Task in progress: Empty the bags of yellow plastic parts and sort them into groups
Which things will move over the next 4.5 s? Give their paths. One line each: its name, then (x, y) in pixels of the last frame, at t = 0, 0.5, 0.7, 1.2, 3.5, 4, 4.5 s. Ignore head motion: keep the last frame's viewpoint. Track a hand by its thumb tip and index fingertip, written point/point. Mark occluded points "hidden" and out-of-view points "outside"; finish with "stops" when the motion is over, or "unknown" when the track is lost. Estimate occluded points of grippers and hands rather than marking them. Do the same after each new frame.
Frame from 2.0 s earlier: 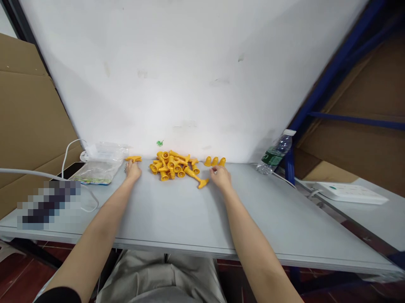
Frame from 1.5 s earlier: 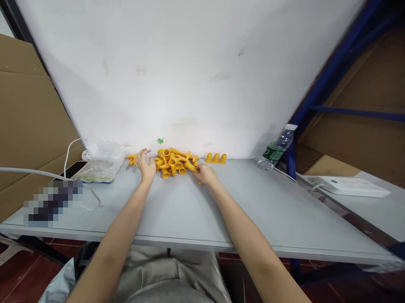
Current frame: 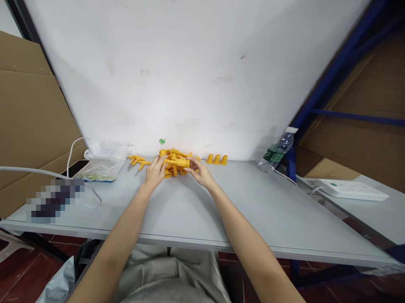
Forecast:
yellow T-handle corkscrew: (170, 162) (170, 165) (172, 166) (173, 168) (143, 158) (140, 156) (137, 159)
yellow plastic corkscrew sleeve: (182, 162) (183, 167) (183, 168) (190, 166) (214, 165) (211, 162) (211, 162)
left hand: (164, 164)/(166, 156) (166, 167)/(170, 160) (170, 168)/(174, 162) (173, 171)/(173, 164) (144, 162)/(146, 157) (144, 166)/(147, 158) (142, 168)/(144, 163)
right hand: (184, 168)/(184, 160) (184, 171)/(181, 163) (184, 170)/(180, 166) (192, 166)/(186, 164) (212, 171)/(212, 167) (209, 171)/(207, 166) (209, 172)/(208, 168)

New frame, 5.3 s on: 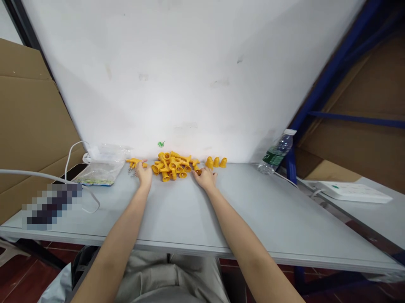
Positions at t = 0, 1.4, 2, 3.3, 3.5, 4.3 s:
yellow T-handle corkscrew: hidden (166, 165) (167, 170) (168, 171) (169, 171) (150, 163)
yellow plastic corkscrew sleeve: (197, 171) (181, 169) (183, 169) (183, 170) (187, 168) (224, 163)
left hand: (146, 165)/(147, 159) (162, 165)/(167, 158) (167, 169)/(170, 161) (167, 171)/(170, 165) (169, 171)/(171, 165) (154, 166)/(156, 162)
right hand: (193, 170)/(197, 173) (180, 172)/(178, 165) (188, 169)/(184, 165) (188, 170)/(182, 169) (192, 169)/(183, 166) (220, 164)/(223, 162)

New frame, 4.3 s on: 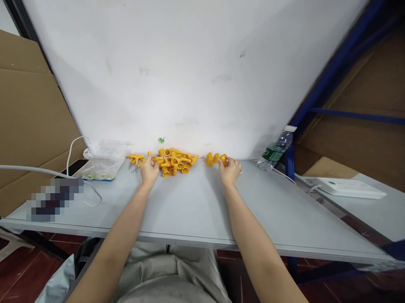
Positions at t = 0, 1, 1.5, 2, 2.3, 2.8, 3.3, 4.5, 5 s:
yellow T-handle corkscrew: (151, 159) (137, 152) (137, 157) stops
yellow plastic corkscrew sleeve: hidden hidden hidden hidden hidden (187, 161) (179, 157) (177, 163) (177, 164)
left hand: (154, 162)/(157, 158) (143, 158)/(143, 152) (143, 167)/(144, 160) (140, 166)/(142, 161) (142, 161)/(139, 157) (150, 161)/(148, 151) (175, 171)/(176, 164) (165, 163)/(166, 159) (164, 163)/(169, 155)
right hand: (220, 160)/(223, 158) (214, 170)/(213, 165) (214, 171)/(213, 166) (215, 171)/(213, 167) (215, 166)/(212, 164) (189, 165)/(186, 156) (181, 161)/(178, 155) (177, 167)/(173, 170) (176, 168)/(173, 171)

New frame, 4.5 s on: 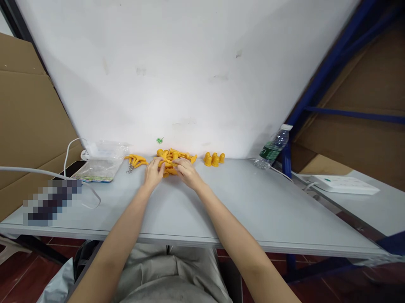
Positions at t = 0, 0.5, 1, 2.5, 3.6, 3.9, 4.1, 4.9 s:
yellow T-handle corkscrew: (165, 162) (165, 163) (166, 164) (165, 167) (164, 168) (155, 164) (154, 165) (153, 162)
yellow plastic corkscrew sleeve: (176, 163) (176, 164) (175, 164) (177, 163) (180, 163) (191, 161) (207, 158) (224, 163)
left hand: (164, 163)/(165, 159) (163, 164)/(167, 156) (163, 164)/(166, 158) (167, 168)/(170, 163) (164, 169)/(164, 164) (157, 168)/(158, 162) (155, 167)/(157, 162) (156, 162)/(155, 158)
right hand: (175, 167)/(172, 170) (175, 168)/(172, 172) (177, 165)/(173, 161) (182, 166)/(177, 160) (185, 165)/(179, 161) (190, 161)/(189, 157) (204, 158)/(206, 154) (224, 170)/(224, 168)

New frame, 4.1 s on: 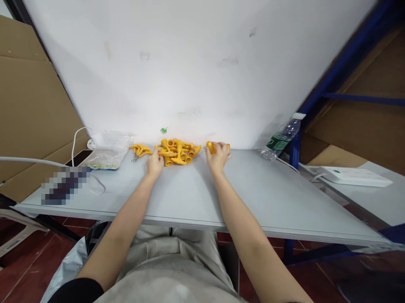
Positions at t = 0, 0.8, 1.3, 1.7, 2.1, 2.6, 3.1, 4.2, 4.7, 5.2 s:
yellow T-handle corkscrew: (159, 152) (158, 150) (152, 146) (142, 142) (143, 146) stops
yellow plastic corkscrew sleeve: (211, 147) (228, 153) stops
yellow T-handle corkscrew: hidden (180, 165) (180, 165) (180, 165) (180, 165) (180, 165) (180, 165) (181, 163) (177, 159) (171, 154)
yellow plastic corkscrew sleeve: hidden (179, 151) (179, 151) (179, 151) (179, 151) (179, 151) (179, 151) (183, 151) (193, 155) (185, 150)
left hand: (159, 157)/(161, 151) (160, 151)/(159, 148) (154, 148)/(155, 144) (145, 149)/(144, 144) (144, 156)/(145, 148) (146, 159)/(150, 150) (148, 158)/(146, 149) (165, 150)/(169, 148) (178, 161)/(181, 152) (171, 155)/(173, 148)
right hand: (208, 148)/(211, 144) (228, 160)/(228, 158) (224, 161)/(220, 159) (224, 162)/(221, 159) (225, 162)/(222, 159) (212, 153)/(210, 152) (207, 154)/(205, 152) (181, 161)/(186, 166) (180, 155)/(181, 154) (186, 149)/(188, 155)

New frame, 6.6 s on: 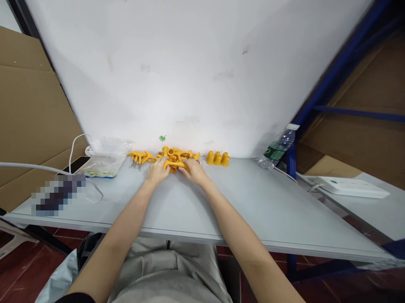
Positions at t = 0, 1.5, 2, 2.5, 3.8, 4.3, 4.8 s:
yellow T-handle corkscrew: (168, 164) (150, 158) hidden hidden (141, 154) stops
yellow plastic corkscrew sleeve: (182, 165) (228, 165) (215, 165) (213, 165) (213, 161) stops
left hand: (167, 166)/(169, 159) (153, 161)/(152, 152) unknown
right hand: (181, 167)/(180, 162) (225, 166)/(227, 166) (210, 168)/(212, 167) (211, 168)/(212, 169) (210, 168)/(209, 165) stops

